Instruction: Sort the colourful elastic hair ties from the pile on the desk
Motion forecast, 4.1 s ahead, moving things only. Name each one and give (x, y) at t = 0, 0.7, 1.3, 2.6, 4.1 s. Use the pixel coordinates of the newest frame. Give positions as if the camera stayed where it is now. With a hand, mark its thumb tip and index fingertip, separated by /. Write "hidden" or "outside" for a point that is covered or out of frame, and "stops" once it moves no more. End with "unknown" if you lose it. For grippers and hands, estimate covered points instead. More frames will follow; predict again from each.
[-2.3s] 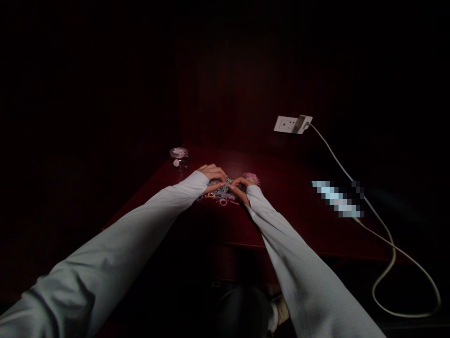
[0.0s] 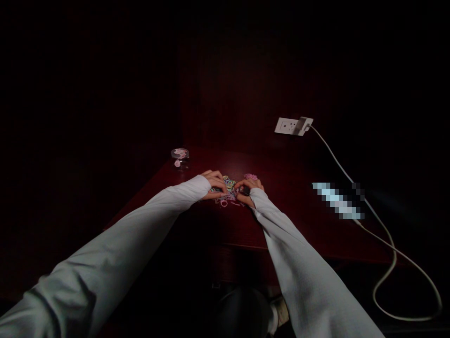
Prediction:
left hand: (226, 195)/(227, 196) (227, 188)/(226, 190) (225, 183)/(225, 185) (226, 185)/(225, 187) (230, 185)/(232, 188)
right hand: (236, 194)/(233, 188) (233, 189)/(234, 190) (233, 185)/(232, 187) (235, 187)/(235, 187) (230, 182)/(230, 178)

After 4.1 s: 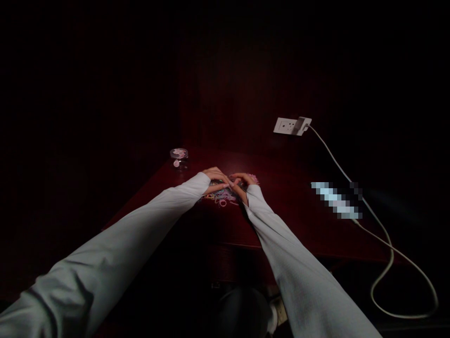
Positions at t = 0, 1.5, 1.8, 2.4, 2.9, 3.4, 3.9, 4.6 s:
small bunch of pink hair ties: (233, 183) (230, 180) (230, 181) (230, 181) (231, 181) (256, 179) hidden hidden
right hand: (228, 181)/(228, 178) (230, 178)/(229, 181) (229, 179)/(229, 182) (228, 180)/(229, 183) (228, 179)/(229, 183) (261, 171)/(263, 180) (250, 171)/(246, 176) (231, 178)/(232, 182)

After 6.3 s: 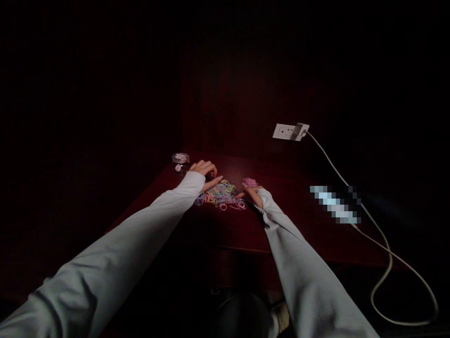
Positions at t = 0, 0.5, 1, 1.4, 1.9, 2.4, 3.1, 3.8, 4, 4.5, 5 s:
left hand: (221, 178)/(214, 177) (222, 191)/(218, 182) (221, 193)/(221, 188) (222, 186)/(221, 184) (220, 186)/(220, 184) (223, 186)/(223, 181) (226, 194)/(222, 191) (224, 189)/(223, 190) (224, 188)/(223, 189) (225, 188)/(222, 189) (226, 192)/(223, 189)

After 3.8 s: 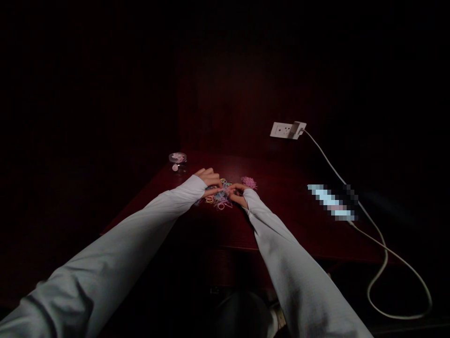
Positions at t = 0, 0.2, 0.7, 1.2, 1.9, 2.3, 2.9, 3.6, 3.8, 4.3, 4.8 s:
small bunch of pink hair ties: (227, 191) (228, 193) (227, 190) (227, 188) (227, 189) (228, 190) (228, 189) (250, 179) (248, 183) hidden hidden
left hand: (222, 189)/(220, 189) (222, 188)/(220, 189) (222, 188)/(220, 188) (223, 191)/(220, 188) (223, 189)/(221, 190) (225, 193)/(225, 189) (222, 188)/(221, 191) (222, 190)/(219, 189) (221, 189)/(219, 187) (200, 207)/(213, 178) (209, 206)/(219, 180)
right hand: (224, 193)/(225, 193) (224, 193)/(224, 191) (221, 190)/(226, 192) (224, 187)/(226, 190) (222, 187)/(226, 191) (222, 188)/(226, 192) (224, 186)/(228, 190) (250, 175)/(250, 179) (256, 175)/(255, 182) (256, 175)/(256, 181) (220, 193)/(220, 184)

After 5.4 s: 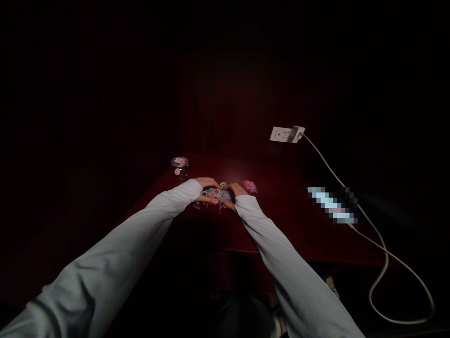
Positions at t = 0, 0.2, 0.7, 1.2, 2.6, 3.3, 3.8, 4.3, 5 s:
left hand: (217, 200)/(221, 192) (217, 196)/(220, 190) (218, 189)/(220, 185) (215, 188)/(215, 187) (213, 187)/(214, 187) (214, 188)/(215, 188) (213, 189)/(216, 188) (214, 187)/(215, 187) (212, 182)/(211, 183)
right hand: (221, 199)/(221, 190) (223, 197)/(222, 192) (224, 190)/(225, 190) (225, 193)/(225, 191) (220, 199)/(222, 194) (219, 199)/(221, 199) (223, 191)/(224, 192) (225, 189)/(225, 188) (203, 204)/(206, 198)

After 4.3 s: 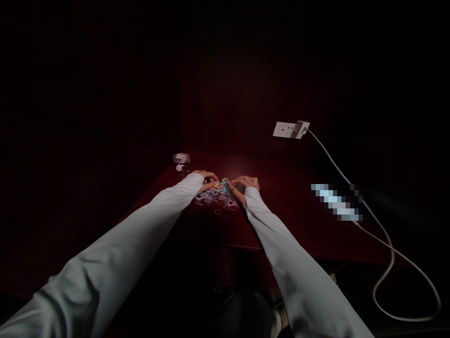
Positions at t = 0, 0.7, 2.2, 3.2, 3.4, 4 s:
pink hair tie: hidden (211, 188) (218, 183) (253, 181) hidden hidden
left hand: (216, 183)/(217, 183) (214, 178)/(213, 179) (219, 178)/(216, 183) (214, 186)/(213, 188) (205, 179)/(208, 179) (203, 202)/(201, 203)
right hand: (228, 185)/(227, 184) (206, 200)/(208, 194) (218, 182)/(221, 185) (265, 179)/(263, 183) (263, 179)/(263, 183) (266, 205)/(270, 198)

